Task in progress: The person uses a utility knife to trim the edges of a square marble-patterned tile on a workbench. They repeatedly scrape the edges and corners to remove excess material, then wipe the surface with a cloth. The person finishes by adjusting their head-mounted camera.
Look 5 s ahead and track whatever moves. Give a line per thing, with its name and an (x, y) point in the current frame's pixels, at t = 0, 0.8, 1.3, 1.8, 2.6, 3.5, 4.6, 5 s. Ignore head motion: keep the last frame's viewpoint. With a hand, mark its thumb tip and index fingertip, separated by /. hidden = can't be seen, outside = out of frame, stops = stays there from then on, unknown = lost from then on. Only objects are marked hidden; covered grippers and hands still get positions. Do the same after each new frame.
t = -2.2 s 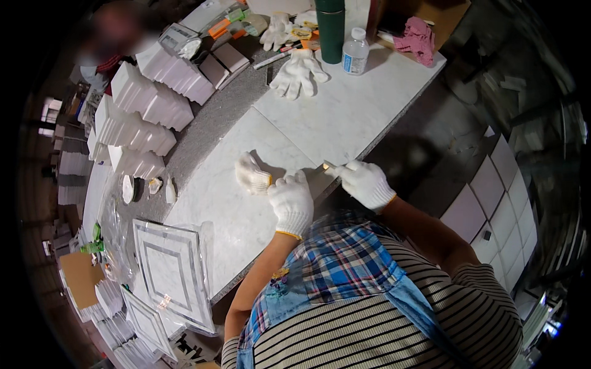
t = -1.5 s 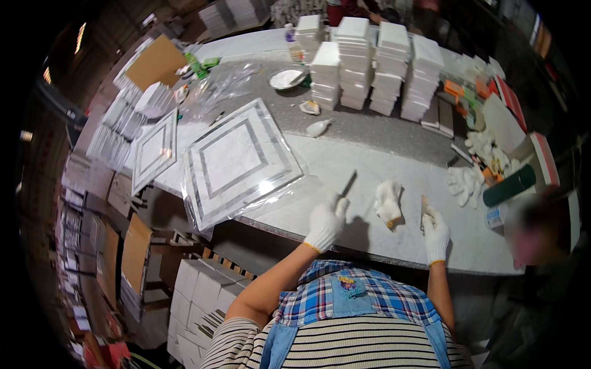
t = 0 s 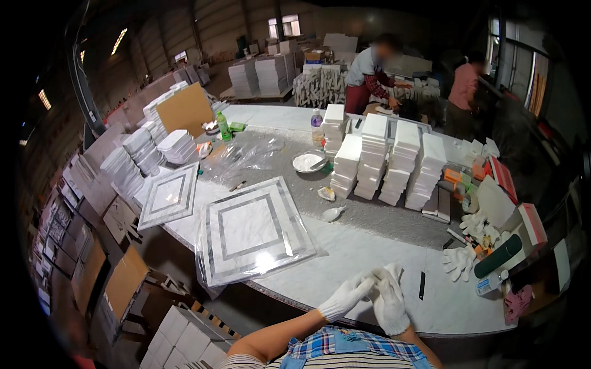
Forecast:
white knit work glove: (391, 304) (371, 268) (381, 276) (384, 284) (424, 279) (408, 290) (457, 266) (473, 256)
white knit work glove: (346, 297) (334, 226) (350, 246) (363, 242) (391, 261) (393, 272) (409, 295) (480, 265)
left hand: (368, 279)/(372, 281) (352, 205)/(355, 218) (381, 224)/(378, 241) (400, 231)/(390, 242) (437, 243)/(430, 261) (432, 254)/(439, 263) (436, 268)/(445, 268) (389, 330)/(390, 330)
right hand: (384, 282)/(374, 272) (369, 245)/(366, 230) (378, 244)/(371, 233) (390, 254)/(390, 238) (417, 283)/(427, 266) (432, 258)/(430, 263) (442, 255)/(443, 265) (462, 238)/(456, 240)

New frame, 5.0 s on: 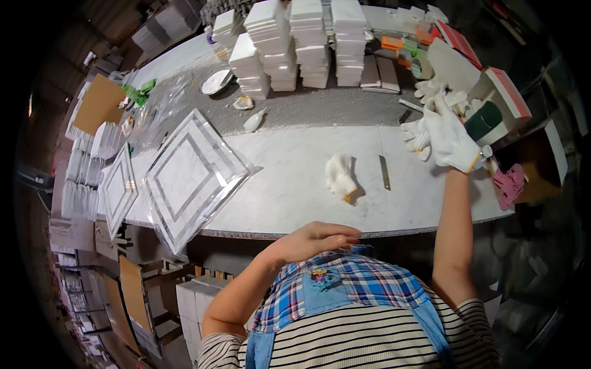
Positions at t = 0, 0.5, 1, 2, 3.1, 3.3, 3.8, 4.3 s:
folded white wiping cloth: (341, 177) (341, 177) (379, 155) hidden hidden hidden hidden hidden
white knit work glove: (440, 129) (254, 224) (380, 138) (414, 131) (426, 150) stops
white knit work glove: (452, 138) (255, 224) (383, 143) (418, 141) (433, 159) stops
left hand: (347, 245)/(355, 240) (283, 277)/(281, 277) (262, 287)/(262, 288) (353, 200)/(350, 200) (395, 245)/(394, 243) (394, 251)/(393, 248) (405, 288)/(397, 285) (390, 272)/(383, 271)
right hand: (417, 107)/(410, 111) (258, 229)/(250, 220) (376, 148)/(369, 135) (420, 146)/(422, 130) (379, 312)/(378, 308) (403, 298)/(403, 285) (418, 296)/(408, 297) (410, 281)/(403, 289)

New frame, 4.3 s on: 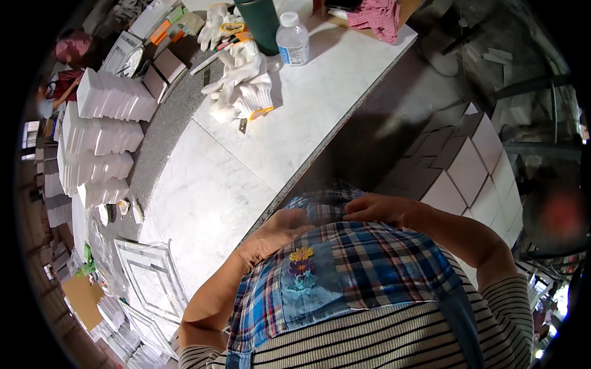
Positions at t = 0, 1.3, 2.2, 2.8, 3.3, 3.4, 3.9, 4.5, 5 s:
black waist pouch with strap: hidden (306, 228) hidden hidden (261, 220) (242, 239) (239, 363) (178, 305) (139, 243)
left hand: (312, 230)/(309, 232) (303, 245)/(301, 224) (279, 221)/(290, 215) (297, 208)/(304, 208) (259, 213)/(267, 214) (232, 236)/(251, 233) outside/(109, 347) unknown
right hand: (342, 220)/(348, 228) (312, 237)/(305, 221) (301, 228)/(297, 219) (309, 226)/(306, 226) (381, 214)/(370, 220) (403, 226)/(392, 233) (415, 213)/(414, 217) (273, 139)/(274, 132) (219, 103)/(224, 92)

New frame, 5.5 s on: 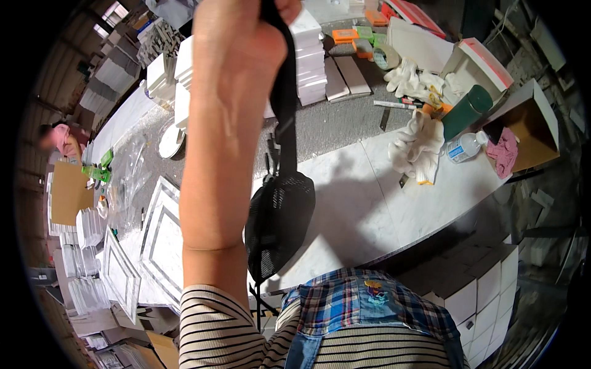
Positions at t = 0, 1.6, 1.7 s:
black waist pouch with strap: (280, 221) (298, 186) (297, 187)
left hand: outside (282, 205)/(297, 195) (285, 209)/(298, 196)
right hand: (415, 285)/(417, 275) (331, 198)/(319, 183) (335, 204)/(322, 189)

